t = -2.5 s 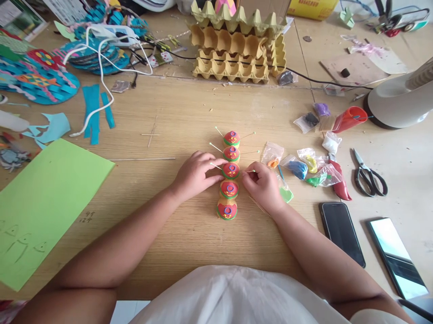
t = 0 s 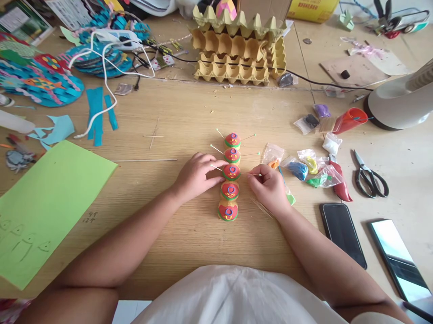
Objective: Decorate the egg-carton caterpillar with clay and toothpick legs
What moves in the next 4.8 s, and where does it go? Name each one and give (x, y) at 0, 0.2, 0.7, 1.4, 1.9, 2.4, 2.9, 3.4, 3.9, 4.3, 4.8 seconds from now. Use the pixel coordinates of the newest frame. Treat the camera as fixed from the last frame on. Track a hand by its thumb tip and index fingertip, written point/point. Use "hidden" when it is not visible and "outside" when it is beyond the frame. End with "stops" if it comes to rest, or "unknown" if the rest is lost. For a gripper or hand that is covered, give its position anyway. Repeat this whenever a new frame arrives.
right hand: (248, 176)/(251, 179) (247, 175)/(250, 179) (246, 175)/(249, 180) (246, 176)/(248, 172) (264, 163)/(264, 153) (256, 155)/(258, 154) (252, 151)/(255, 156) (251, 151)/(253, 155) (251, 152)/(252, 155) (250, 152)/(250, 155) (249, 154)/(248, 153)

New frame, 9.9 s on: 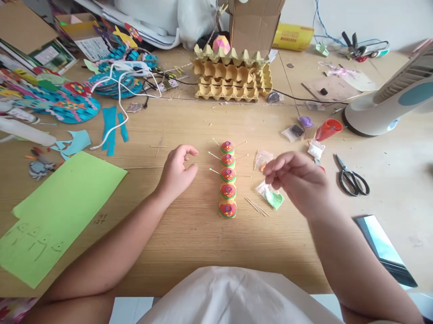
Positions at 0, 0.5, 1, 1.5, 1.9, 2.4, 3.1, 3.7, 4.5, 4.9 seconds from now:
wooden toothpick: hidden hidden hidden hidden hidden hidden (260, 209) (231, 220) stops
left hand: (192, 166)/(196, 156) (233, 227)/(236, 219) (225, 220)/(233, 219) (224, 216)/(222, 220) (225, 218)/(223, 221) (227, 218)/(225, 219) (224, 215)/(226, 216) (218, 208)/(221, 212) (228, 219)/(229, 218) (226, 220)/(226, 221)
right hand: (274, 177)/(275, 170) (234, 220)/(230, 207) (244, 218)/(234, 202) (255, 206)/(254, 208) (258, 205)/(255, 212) (261, 209)/(257, 216) (259, 205)/(258, 208) (237, 222)/(233, 224) stops

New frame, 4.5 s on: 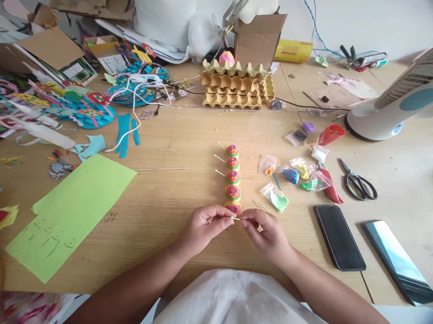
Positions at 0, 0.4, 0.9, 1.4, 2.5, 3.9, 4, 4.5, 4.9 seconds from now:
wooden toothpick: (237, 219) (238, 221) (237, 217) (236, 220) (237, 218) (240, 220) (246, 214) (240, 225) (240, 226)
left hand: (233, 219)/(234, 219) (232, 219)/(232, 221) (229, 214)/(234, 214) (232, 219)/(233, 217) (227, 213)/(229, 217) (227, 212)/(226, 217) (223, 208)/(224, 213) (232, 222)/(232, 223) (234, 226)/(242, 223)
right hand: (243, 221)/(239, 222) (241, 222)/(236, 223) (242, 220)/(236, 222) (241, 221)/(235, 224) (244, 218)/(234, 221) (242, 221)/(243, 230) (248, 215)/(245, 222) (250, 216)/(241, 232) (240, 229)/(232, 229)

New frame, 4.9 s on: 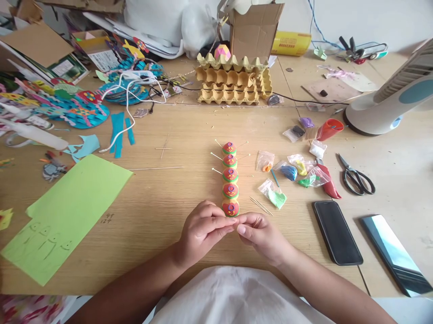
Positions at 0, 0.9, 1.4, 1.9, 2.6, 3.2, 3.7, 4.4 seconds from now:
wooden toothpick: (237, 224) (237, 213) (235, 212) (236, 212) (238, 214) (241, 210) (245, 212) (242, 216)
left hand: (232, 224)/(239, 222) (235, 215)/(237, 210) (231, 213)/(233, 214) (232, 214)/(236, 211) (229, 213)/(233, 214) (225, 210)/(226, 211) (225, 210)/(230, 208) (215, 203)/(220, 217)
right hand: (237, 227)/(229, 227) (236, 208)/(235, 217) (234, 212)/(230, 222) (234, 213)/(234, 215) (239, 209)/(240, 213) (246, 205)/(240, 215) (249, 209)/(250, 214) (246, 212)/(245, 218)

